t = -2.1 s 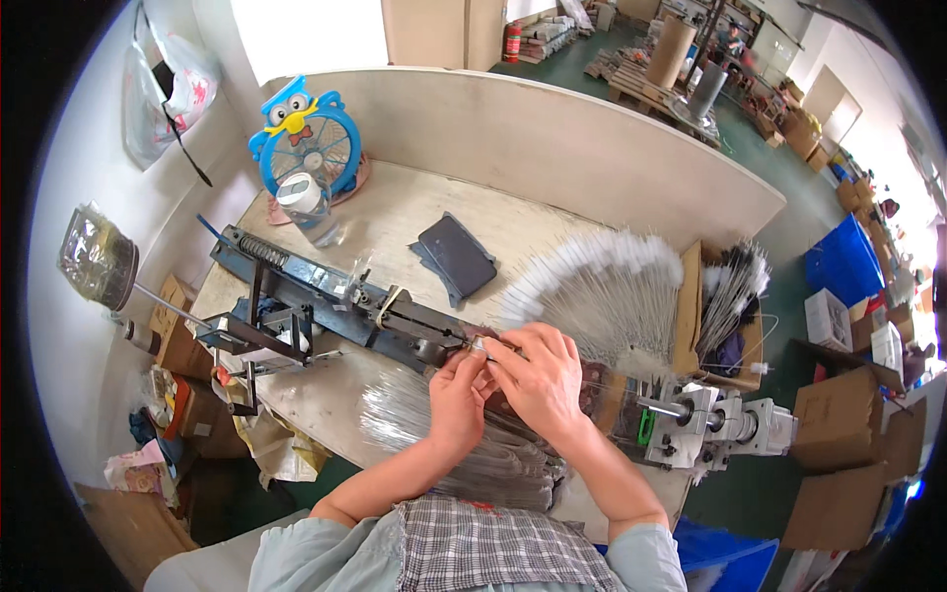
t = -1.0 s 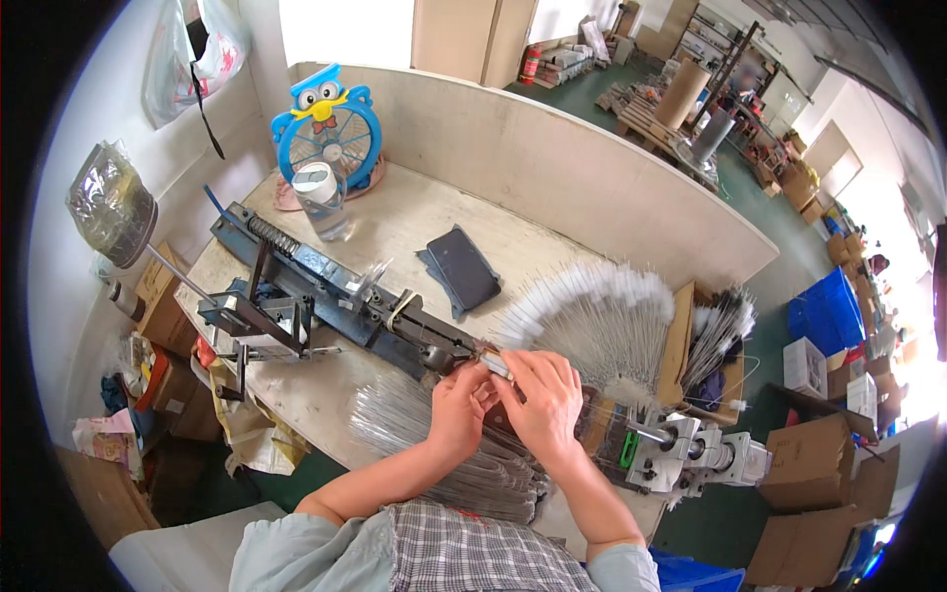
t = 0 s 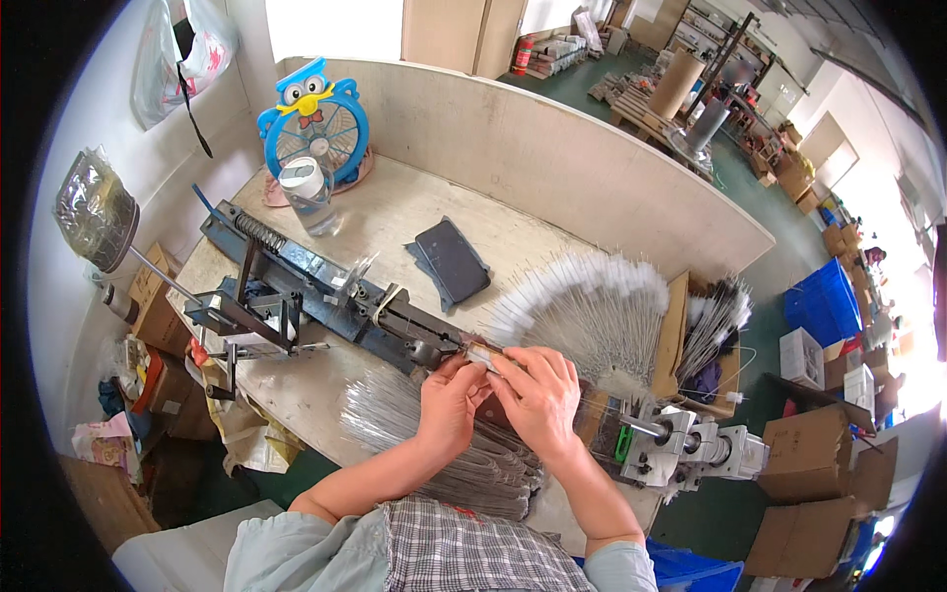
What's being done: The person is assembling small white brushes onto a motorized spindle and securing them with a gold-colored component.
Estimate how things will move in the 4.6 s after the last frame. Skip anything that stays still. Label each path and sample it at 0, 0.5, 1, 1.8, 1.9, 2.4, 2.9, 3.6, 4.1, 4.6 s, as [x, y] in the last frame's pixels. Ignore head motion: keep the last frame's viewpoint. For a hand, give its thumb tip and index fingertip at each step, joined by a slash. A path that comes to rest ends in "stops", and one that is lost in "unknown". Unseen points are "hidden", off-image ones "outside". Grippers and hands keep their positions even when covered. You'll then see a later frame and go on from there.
white clamp lever: hidden hidden [466, 383] [466, 383] [466, 383] [469, 400] [413, 369] [413, 369] [406, 370] [452, 396]
white-bristled wire brush: [481, 357] [503, 366] [503, 366] [503, 366] [503, 366] [503, 366] [503, 366] hidden hidden hidden
white-bristled wire brush: hidden hidden hidden hidden hidden [499, 433] [634, 400] [485, 375] [463, 355] [472, 350]
left hand: [478, 364]/[478, 356] [426, 351]/[473, 357] [426, 382]/[441, 375] [262, 376]/[271, 374] [313, 377]/[322, 375] [466, 367]/[482, 385] [521, 441]/[523, 454] [531, 378]/[536, 373] [404, 363]/[431, 386] [461, 386]/[437, 400]
right hand: [498, 378]/[500, 359] [513, 394]/[516, 382] [518, 414]/[520, 403] [531, 438]/[530, 437] [534, 435]/[532, 431] [542, 450]/[534, 430] [677, 412]/[679, 387] [531, 392]/[536, 386] [459, 353]/[466, 350] [467, 356]/[476, 356]

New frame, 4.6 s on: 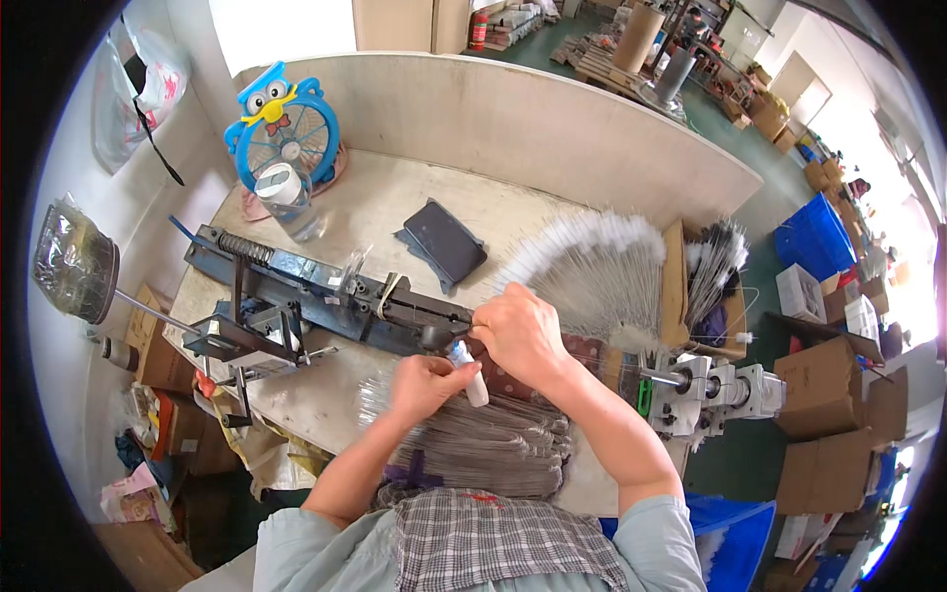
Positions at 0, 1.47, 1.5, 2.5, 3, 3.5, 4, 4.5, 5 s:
gold-colored clip: hidden [507, 377] [510, 372] [547, 359] [505, 343] [496, 341] [499, 339] hidden hidden
white-bristled wire brush: [481, 329] [512, 337] [512, 337] [512, 337] [491, 332] stops
left hand: [476, 367]/[454, 385] [328, 366]/[334, 368] [336, 368]/[342, 371] [497, 344]/[504, 345] [482, 340]/[500, 352] [449, 335]/[479, 337] [484, 342]/[483, 338] [470, 337]/[487, 336] [465, 337]/[485, 338]
right hand: [477, 335]/[486, 333] [520, 376]/[520, 362] [526, 374]/[525, 360] [564, 366]/[566, 351] [511, 333]/[515, 325] [491, 346]/[500, 321] [517, 354]/[515, 336] [502, 350]/[498, 327] [500, 351]/[507, 323]

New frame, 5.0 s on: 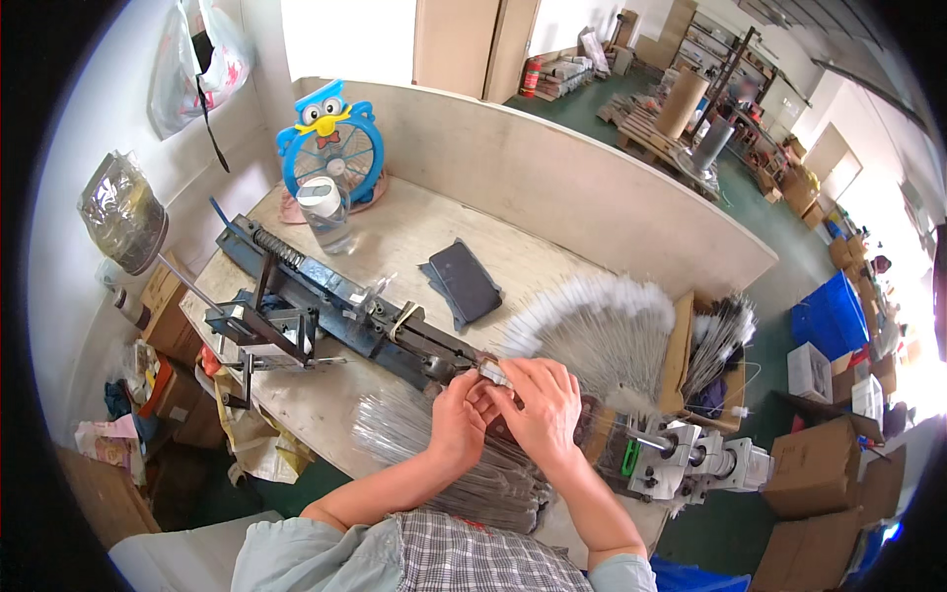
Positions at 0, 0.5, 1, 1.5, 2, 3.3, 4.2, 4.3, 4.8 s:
white clamp lever: hidden hidden hidden hidden hidden [464, 413] [413, 372] stops
white-bristled wire brush: [494, 373] [494, 373] [499, 375] [504, 372] [530, 380] [530, 380] [530, 380] [529, 395] hidden
white-bristled wire brush: hidden hidden hidden hidden hidden hidden [589, 330] [585, 342] [559, 399]
left hand: [467, 372]/[486, 376] [487, 377]/[487, 371] [483, 375]/[486, 369] [471, 369]/[486, 367] [447, 370]/[482, 370] [424, 399]/[431, 391] [566, 453]/[572, 436] [597, 436]/[606, 423] [553, 420]/[564, 402]
right hand: [497, 389]/[507, 364] [505, 391]/[507, 372] [507, 390]/[512, 374] [508, 391]/[515, 372] [526, 403]/[532, 398] [549, 466]/[540, 457] [646, 413]/[647, 403] [637, 407]/[638, 396] [573, 413]/[575, 410]

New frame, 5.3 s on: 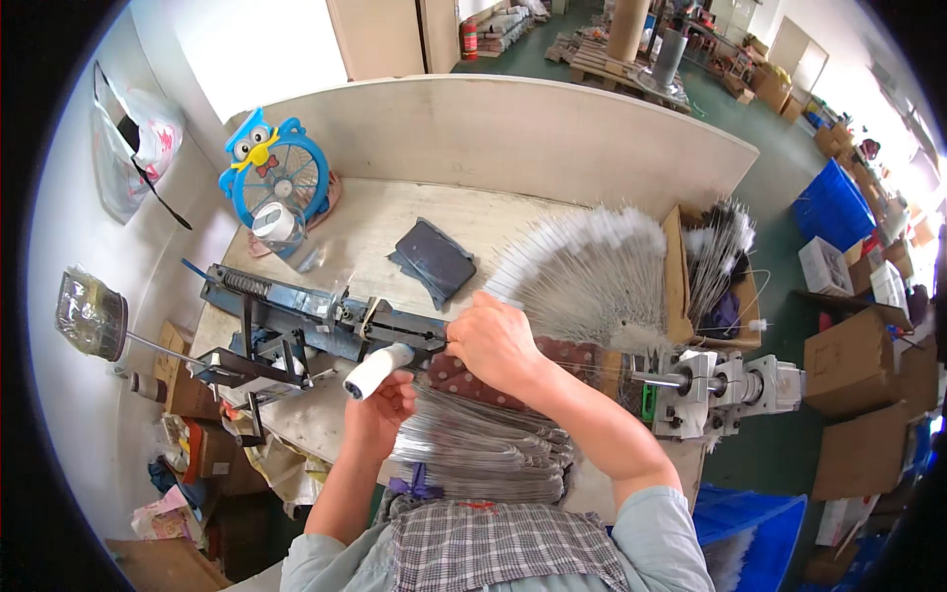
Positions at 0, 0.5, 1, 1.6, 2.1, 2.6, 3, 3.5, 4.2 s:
gold-colored clip: hidden hidden hidden [484, 380] [521, 350] [519, 358] [486, 341] [485, 357] [471, 342]
white clamp lever: [376, 371] [455, 390] [445, 381] [435, 389] stops
white-bristled wire brush: [456, 340] [470, 343] [482, 347] [482, 347] [482, 347] [482, 347] [474, 342] stops
left hand: [367, 360]/[403, 376] [469, 386]/[462, 391] [463, 388]/[451, 389] [313, 380]/[323, 384] [499, 368]/[510, 374] [475, 356]/[484, 355] [465, 351]/[480, 356] [442, 345]/[476, 345] [472, 355]/[472, 345]
right hand: [453, 350]/[463, 346] [467, 351]/[473, 344] [486, 374]/[489, 359] [502, 387]/[489, 370] [536, 353]/[535, 339] [537, 365]/[536, 348] [491, 340]/[492, 337] [472, 357]/[476, 336] [493, 362]/[483, 343]

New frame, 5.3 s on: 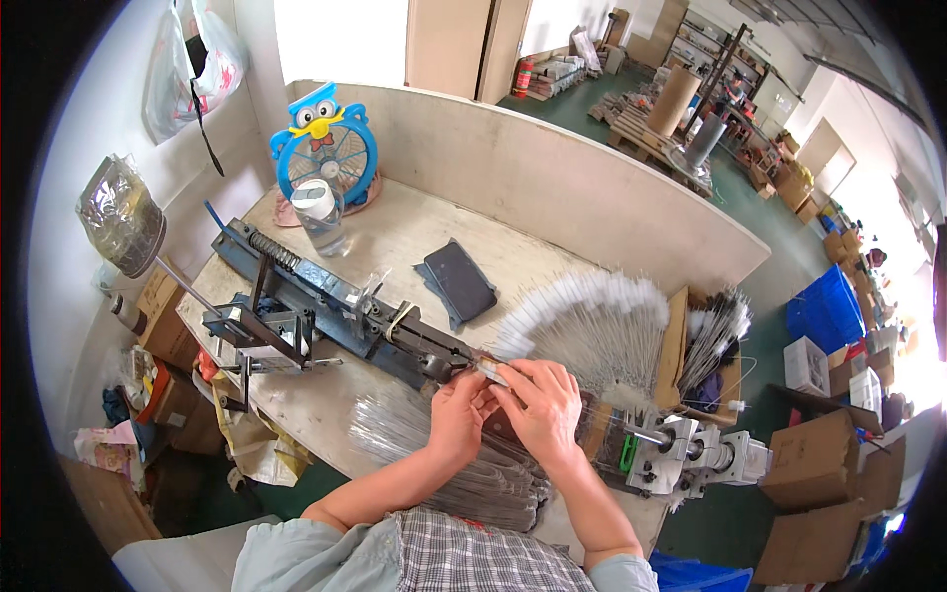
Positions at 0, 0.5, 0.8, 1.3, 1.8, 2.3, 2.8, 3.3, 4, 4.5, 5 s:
white clamp lever: [454, 402] [454, 402] [454, 402] [454, 402] [454, 402] [454, 402] [490, 414] [408, 372] stops
white-bristled wire brush: [491, 370] [490, 369] [493, 370] [507, 376] [507, 376] [507, 376] [507, 376] [507, 376] [581, 341] hidden hidden
thin metal wire stem: hidden hidden hidden hidden hidden hidden hidden hidden hidden [605, 394] [540, 381]
black feeder crank: [238, 401] [238, 401] [238, 401] [228, 400] [219, 398] [243, 400] stops
left hand: [475, 373]/[483, 372] [485, 377]/[486, 369] [458, 366]/[484, 365] [452, 375]/[478, 373] [215, 380]/[227, 386] [313, 392]/[322, 388] [503, 403]/[498, 400] [473, 422]/[489, 442] [591, 378]/[599, 370] [506, 449]/[520, 441] [495, 445]/[501, 435]
right hand: [502, 388]/[504, 370] [503, 388]/[505, 371] [518, 392]/[523, 376] [523, 400]/[526, 390] [463, 467]/[469, 462] [476, 465]/[478, 462] [483, 468]/[489, 462] [506, 472]/[515, 468] [540, 468]/[537, 455] [621, 404]/[618, 395] [538, 396]/[543, 389]

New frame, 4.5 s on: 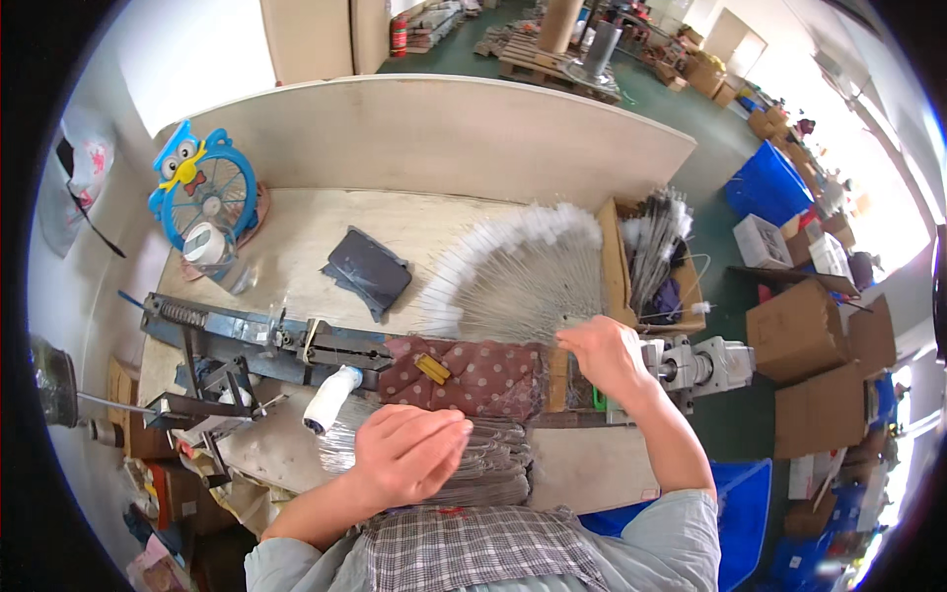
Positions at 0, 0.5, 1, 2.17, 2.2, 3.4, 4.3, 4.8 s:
gold-colored clip: [432, 369] [432, 369] hidden [438, 382] [438, 384] [497, 373] [430, 361] hidden
white clamp lever: [331, 400] [331, 400] [332, 402] [398, 404] [398, 404] [398, 404] hidden hidden
thin metal wire stem: [547, 348] [465, 364] [481, 368] [468, 373] stops
white bristle tuft: hidden hidden hidden hidden hidden [473, 359] [417, 358] [409, 357]
left hand: [459, 442]/[466, 433] [455, 431]/[457, 419] [318, 383]/[364, 393] [305, 405]/[312, 404] [284, 410]/[295, 410] [468, 373]/[476, 369] [391, 359]/[429, 361] [403, 369]/[416, 364]
right hand: [573, 347]/[567, 338] [479, 369]/[481, 359] [400, 365]/[407, 360] [439, 391]/[438, 379] [440, 391]/[440, 380] [506, 372]/[502, 361] [433, 362]/[434, 347] [429, 373]/[424, 354]

